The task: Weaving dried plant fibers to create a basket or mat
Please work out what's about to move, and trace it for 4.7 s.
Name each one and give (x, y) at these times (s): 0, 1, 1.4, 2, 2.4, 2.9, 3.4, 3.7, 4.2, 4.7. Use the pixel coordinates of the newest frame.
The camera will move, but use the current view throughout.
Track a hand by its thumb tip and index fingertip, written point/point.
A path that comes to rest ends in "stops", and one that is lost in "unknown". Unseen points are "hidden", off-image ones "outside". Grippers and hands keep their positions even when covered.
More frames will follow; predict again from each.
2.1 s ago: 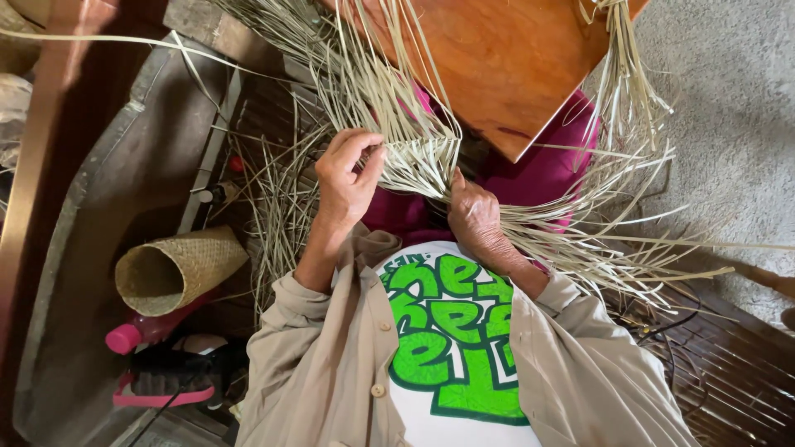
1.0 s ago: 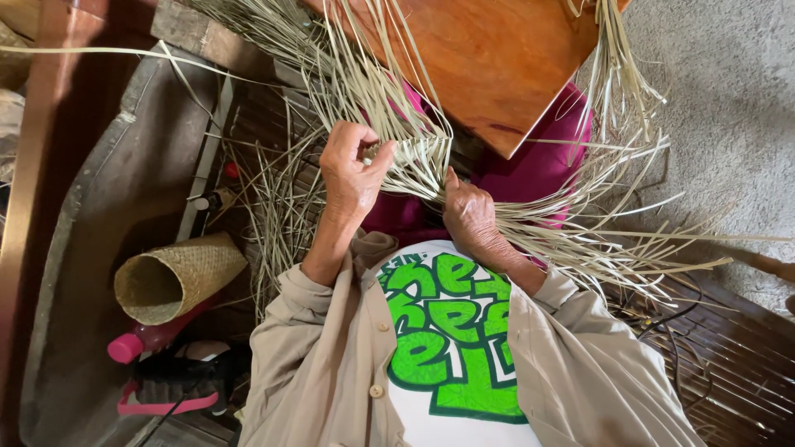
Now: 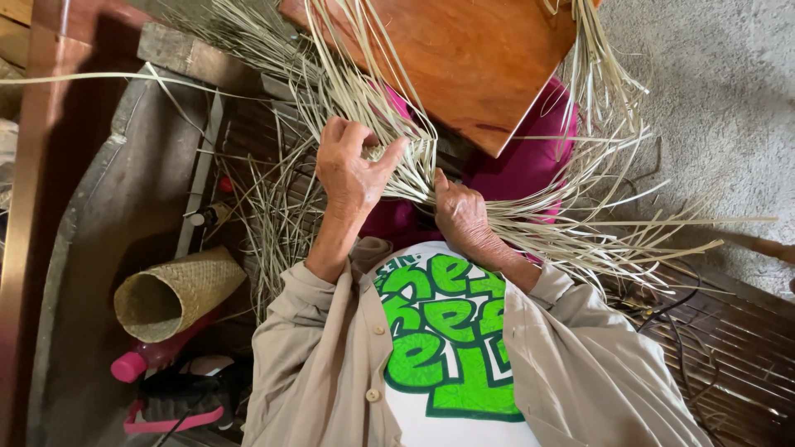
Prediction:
partly woven bundle of dried fibers: (410, 164) (413, 163) (413, 163) (403, 145) (399, 144) (401, 143) (404, 142) stops
left hand: (406, 142)/(370, 147) (421, 141)/(373, 145) (420, 142)/(372, 145) (311, 139)/(315, 136) (322, 151)/(343, 164) (349, 157)/(353, 151) (365, 156)/(355, 152) (347, 155)/(353, 150) (381, 165)/(365, 165) (381, 160)/(356, 150)
right hand: (446, 198)/(438, 168) (444, 200)/(437, 168) (444, 199)/(437, 168) (418, 215)/(419, 211) (412, 219)/(416, 217) (411, 218)/(415, 217) (409, 218)/(413, 214) (411, 218)/(414, 214) (411, 214)/(419, 220) (410, 214)/(418, 223)

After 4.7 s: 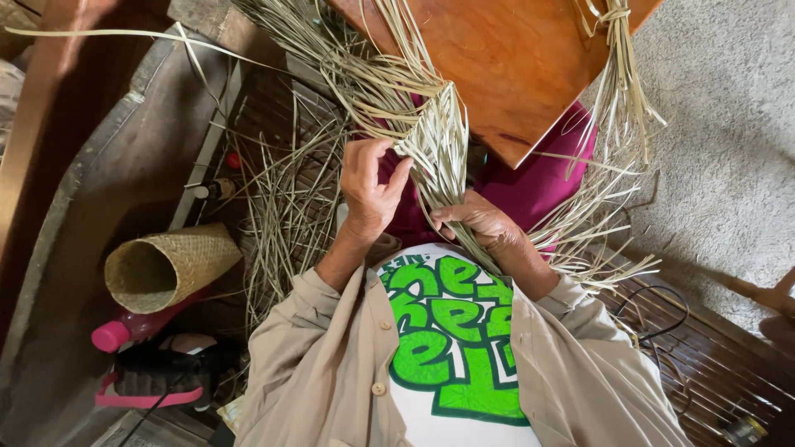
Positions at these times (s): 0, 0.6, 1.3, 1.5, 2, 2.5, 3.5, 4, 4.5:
left hand: (409, 157)/(388, 143) (395, 147)/(390, 140) (394, 145)/(392, 144) (394, 144)/(390, 145) (398, 135)/(390, 134) (406, 127)/(391, 138) (401, 146)/(392, 143) (399, 155)/(388, 148) (398, 156)/(386, 149)

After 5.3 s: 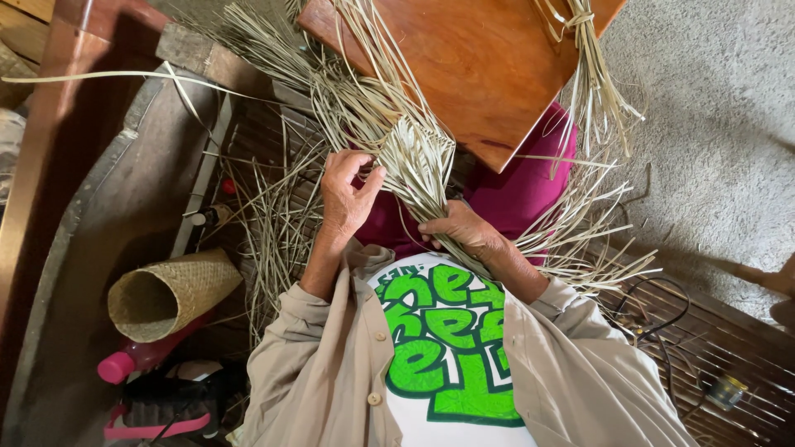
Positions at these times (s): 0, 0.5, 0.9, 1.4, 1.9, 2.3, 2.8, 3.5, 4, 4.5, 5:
partly woven bundle of dried fibers: (415, 156) (409, 159) (410, 160) (411, 157) (422, 142) (423, 138) (427, 141) (432, 158) (424, 157) (422, 150) (415, 157)
left hand: (383, 170)/(371, 164) (376, 174)/(367, 168) (376, 173)/(367, 167) (377, 173)/(368, 168) (392, 145)/(385, 140) (363, 162)/(369, 180) (361, 149)/(384, 150) (305, 79)/(311, 51) (312, 70)/(269, 72) (416, 160)/(401, 143) (402, 159)/(380, 165)
right hand: (418, 231)/(422, 228) (416, 221)/(417, 219) (415, 215)/(419, 214) (417, 210)/(419, 203) (418, 211)/(462, 146) (433, 193)/(432, 184) (435, 201)/(435, 196) (440, 217)/(436, 217) (429, 202)/(418, 217) (432, 225)/(432, 220) (505, 277)/(507, 271)

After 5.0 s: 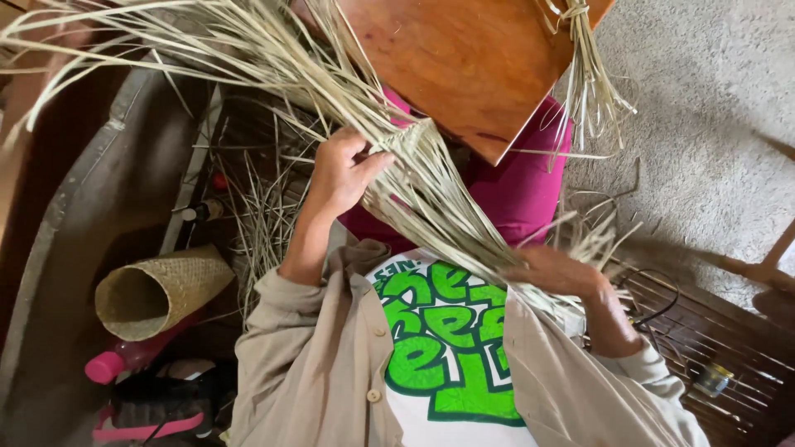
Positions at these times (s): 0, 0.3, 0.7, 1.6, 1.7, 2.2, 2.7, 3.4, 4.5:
partly woven bundle of dried fibers: (412, 155) (408, 154) (401, 164) (402, 173) (401, 174) (401, 173) stops
left hand: (400, 157)/(377, 163) (394, 136)/(378, 151) (394, 150)/(382, 152) (391, 179)/(378, 150) (369, 181)/(357, 159) (295, 175)/(309, 157) (391, 169)/(391, 164) (381, 156)/(384, 158) (399, 174)/(396, 167)
right hand: (501, 275)/(503, 270) (427, 169)/(434, 115) (416, 159)/(417, 131) (418, 159)/(423, 145) (416, 160)/(422, 146) (425, 159)/(427, 146) (428, 156)/(433, 128) (402, 174)/(407, 170) (409, 179)/(408, 176)

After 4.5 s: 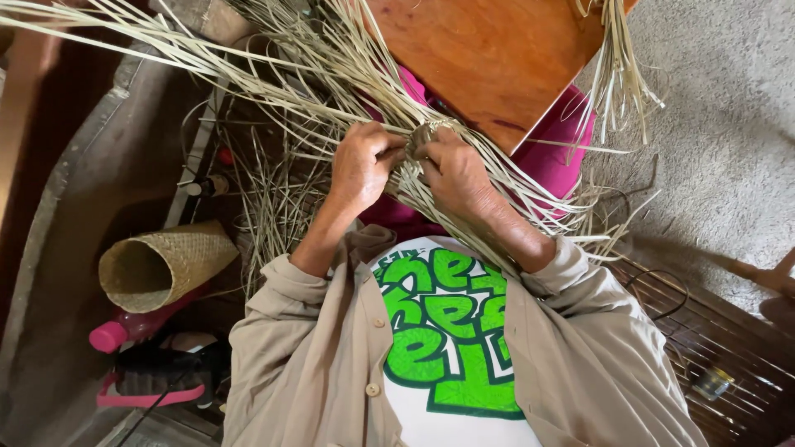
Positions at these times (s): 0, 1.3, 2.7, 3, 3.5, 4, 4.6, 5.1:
partly woven bundle of dried fibers: (414, 149) (411, 155) (406, 154) (404, 158) (401, 160) (404, 157) (402, 162) (403, 155)
left hand: (408, 155)/(405, 147) (403, 148)/(402, 149) (405, 143)/(395, 140) (400, 138)/(397, 142) (405, 136)/(399, 146) (413, 193)/(407, 205) (399, 155)/(393, 151) (399, 147)/(395, 148)
right hand: (418, 161)/(418, 157) (416, 146)/(401, 133) (403, 139)/(400, 139) (392, 146)/(398, 140) (394, 137)/(388, 128) (383, 117)/(389, 123) (396, 143)/(401, 134) (415, 143)/(414, 135)

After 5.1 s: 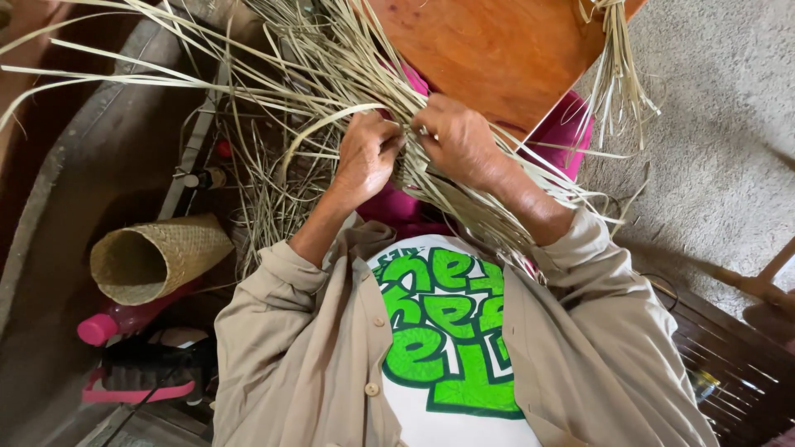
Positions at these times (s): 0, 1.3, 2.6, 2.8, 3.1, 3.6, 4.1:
partly woven bundle of dried fibers: (407, 151) (414, 154) (422, 146) (422, 146) (422, 146) (428, 127) (432, 134)
left hand: (403, 143)/(400, 144) (409, 131)/(409, 131) (420, 135)/(419, 129) (416, 135)/(414, 134) (417, 143)/(414, 141) (411, 128)/(407, 143) (359, 57)/(375, 70)
right hand: (420, 139)/(419, 132) (412, 146)/(406, 139) (430, 151)/(434, 146) (432, 153)/(424, 152) (435, 134)/(414, 118) (412, 195)/(412, 168) (446, 181)/(442, 184)

